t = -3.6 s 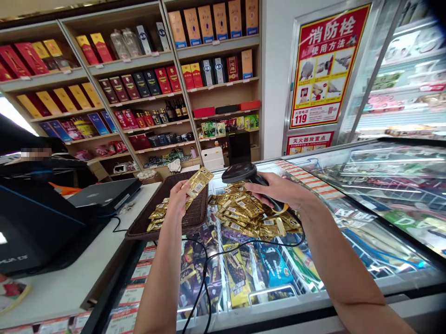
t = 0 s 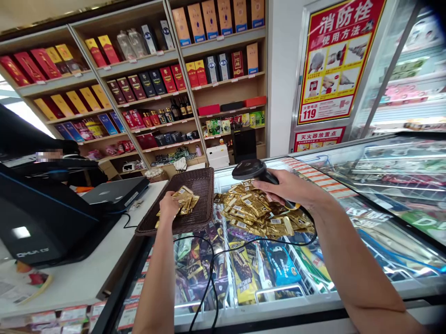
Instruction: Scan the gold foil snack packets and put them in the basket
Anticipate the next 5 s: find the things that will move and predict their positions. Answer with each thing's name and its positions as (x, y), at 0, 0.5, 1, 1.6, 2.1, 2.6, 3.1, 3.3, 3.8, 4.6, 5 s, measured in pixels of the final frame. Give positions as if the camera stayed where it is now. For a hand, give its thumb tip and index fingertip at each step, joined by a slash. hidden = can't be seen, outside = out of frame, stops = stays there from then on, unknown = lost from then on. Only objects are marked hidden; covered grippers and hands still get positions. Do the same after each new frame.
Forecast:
black barcode scanner: (254, 172) (261, 163) (274, 156) (248, 178) (244, 187) (248, 180) (260, 170) (263, 169) (266, 165) (249, 172) (247, 175)
gold foil snack packet: hidden hidden (227, 192) (211, 185) (209, 185) (190, 199) hidden hidden hidden hidden hidden
gold foil snack packet: hidden hidden hidden hidden hidden hidden hidden (250, 197) (249, 196) (210, 172) (207, 174)
left hand: (179, 198)/(177, 193) (221, 199)/(229, 193) (228, 188)/(228, 184) (210, 178)/(210, 182) (206, 178)/(207, 183) (199, 194)/(196, 198) (227, 203)/(216, 207) (254, 199)/(244, 197) (244, 190)/(241, 189) (202, 177)/(204, 174) (201, 178)/(204, 178)
right hand: (254, 185)/(263, 190) (261, 176)/(270, 181) (273, 168)/(280, 175) (252, 195)/(257, 195) (248, 206)/(250, 199) (252, 199)/(258, 197) (263, 188)/(268, 188) (266, 186)/(270, 186) (268, 182)/(271, 182) (250, 188)/(260, 193) (250, 190)/(262, 195)

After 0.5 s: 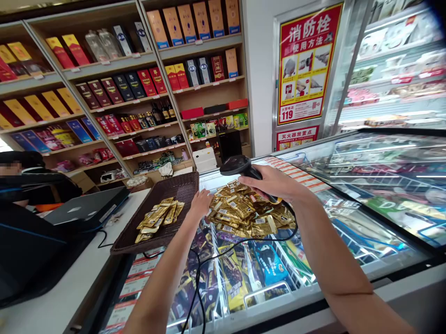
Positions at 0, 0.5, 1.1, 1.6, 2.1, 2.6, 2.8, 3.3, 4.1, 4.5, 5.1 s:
black barcode scanner: (240, 167) (250, 159) (227, 183) (224, 192) (228, 185) (238, 174) (240, 173) (243, 169) (227, 177) (226, 180) (226, 182)
gold foil snack packet: hidden (213, 196) (194, 191) (191, 192) (173, 208) hidden hidden hidden hidden hidden hidden
gold foil snack packet: hidden hidden hidden hidden hidden hidden (235, 200) (234, 199) (191, 179) (189, 181) hidden
left hand: (207, 204)/(215, 197) (214, 192)/(213, 188) (191, 185)/(193, 188) (188, 185)/(190, 190) (183, 202)/(180, 206) (212, 209)/(201, 214) (239, 201)/(230, 201) (229, 193)/(226, 193) (183, 184)/(185, 181) (183, 186)/(186, 185) (200, 196)/(197, 190)
right hand: (240, 180)/(250, 184) (250, 172)/(258, 177) (231, 200)/(237, 199) (227, 212)/(231, 204) (231, 205)/(238, 201) (241, 193)/(247, 192) (244, 191)/(249, 189) (246, 186)/(250, 185) (228, 193)/(240, 197) (228, 196)/(241, 199) (226, 198)/(241, 199)

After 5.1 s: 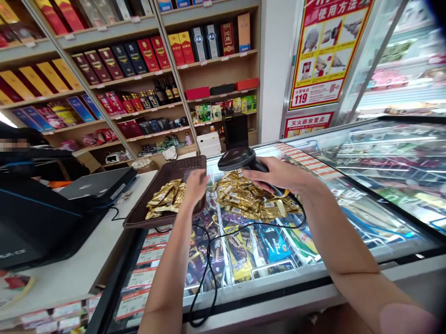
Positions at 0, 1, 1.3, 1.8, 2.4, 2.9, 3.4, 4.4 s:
black barcode scanner: (242, 161) (248, 153) (245, 157) (245, 158) (248, 154) (253, 150) (248, 153) (268, 141)
gold foil snack packet: hidden hidden hidden hidden hidden (242, 197) (203, 163) hidden
left hand: (208, 178)/(204, 172) (200, 166)/(202, 163) (196, 163)/(200, 161) (189, 166)/(194, 163) (200, 167)/(201, 166) (238, 193)/(232, 183) (191, 165)/(195, 163) (178, 166)/(167, 165)
right hand: (243, 176)/(256, 179) (248, 170)/(256, 174) (247, 177)/(254, 178) (248, 177)/(254, 179) (249, 171)/(258, 174) (255, 170)/(260, 170) (249, 171)/(257, 175) (266, 155)/(273, 160)

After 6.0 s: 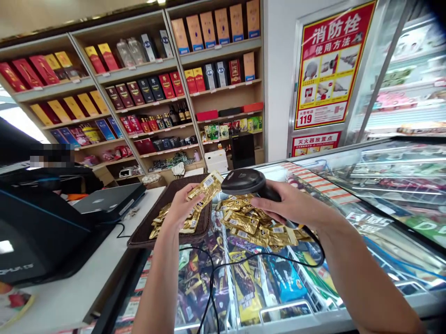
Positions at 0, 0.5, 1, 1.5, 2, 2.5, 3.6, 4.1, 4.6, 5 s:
black barcode scanner: (248, 184) (248, 186) (270, 167) (276, 162) (272, 165) (255, 179) (249, 184) (273, 163) (286, 157) (252, 178)
gold foil snack packet: hidden hidden hidden (244, 221) (224, 207) (207, 181) (185, 185) hidden hidden hidden
gold foil snack packet: hidden hidden hidden hidden hidden hidden hidden hidden (234, 200) (207, 189)
left hand: (206, 194)/(204, 187) (207, 195)/(205, 188) (194, 192)/(185, 184) (237, 220)/(235, 208) (226, 202)/(223, 205) (200, 189)/(201, 188) (179, 193)/(180, 190) (202, 186)/(199, 183) (235, 198)/(232, 195) (206, 187)/(204, 189)
right hand: (251, 203)/(254, 203) (249, 208)/(254, 204) (269, 184)/(276, 187) (276, 176)/(283, 180) (271, 182)/(279, 184) (258, 197)/(269, 204) (251, 201)/(262, 205) (273, 177)/(281, 182) (286, 170)/(287, 175) (253, 194)/(257, 195)

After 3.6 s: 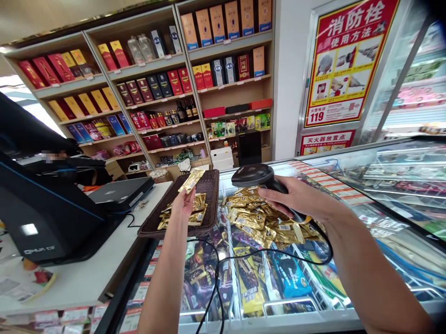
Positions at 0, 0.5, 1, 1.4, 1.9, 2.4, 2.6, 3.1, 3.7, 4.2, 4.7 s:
black barcode scanner: (258, 178) (283, 158) (297, 152) (261, 172) (242, 191) (245, 190) (260, 175) (291, 153) (284, 158) (254, 182) (249, 188)
gold foil snack packet: hidden hidden (240, 196) (214, 184) (206, 185) (206, 185) (193, 193) hidden hidden hidden hidden
gold foil snack packet: hidden hidden hidden hidden hidden hidden hidden hidden (236, 192) (212, 185) (211, 185)
left hand: (187, 187)/(187, 185) (209, 181)/(206, 178) (241, 194)/(238, 191) (213, 182)/(211, 184) (204, 180)/(203, 184) (201, 184)/(200, 186) (192, 193)/(190, 192) (235, 194)/(244, 186) (239, 196)/(235, 195) (211, 183)/(209, 189) (211, 184)/(209, 190)
right hand: (260, 195)/(270, 200) (282, 172)/(290, 178) (297, 165)/(297, 171) (261, 188)/(265, 191) (245, 210)/(247, 206) (247, 208)/(250, 204) (259, 190)/(267, 191) (290, 167)/(291, 170) (282, 172)/(283, 174) (256, 199)/(259, 199) (251, 208)/(256, 207)

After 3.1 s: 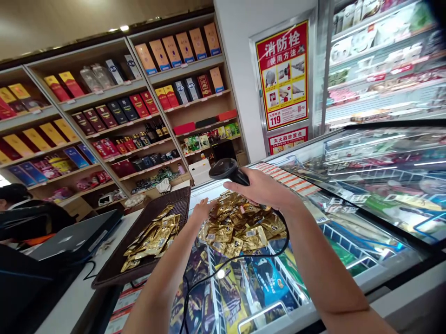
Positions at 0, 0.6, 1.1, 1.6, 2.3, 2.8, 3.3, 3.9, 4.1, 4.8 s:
black barcode scanner: (228, 171) (222, 177) (198, 205) (194, 213) (199, 209) (223, 175) (241, 160) (223, 176) (222, 176) (205, 193)
gold foil snack packet: hidden (203, 211) (171, 212) (171, 212) (164, 225) hidden hidden hidden hidden hidden
gold foil snack packet: hidden hidden hidden hidden hidden hidden hidden hidden (216, 216) (173, 204)
left hand: (207, 211)/(216, 201) (205, 215)/(204, 214) (168, 211)/(170, 216) (169, 212)/(171, 216) (161, 222)/(162, 225) (201, 210)/(200, 206) (226, 210)/(219, 209) unknown
right hand: (225, 185)/(234, 185) (217, 192)/(228, 190) (195, 224)/(209, 220) (191, 235)/(207, 228) (198, 231)/(211, 225) (222, 192)/(234, 193) (240, 178)/(246, 181) (222, 196)/(236, 195) (222, 196)/(237, 196) (204, 213)/(217, 212)

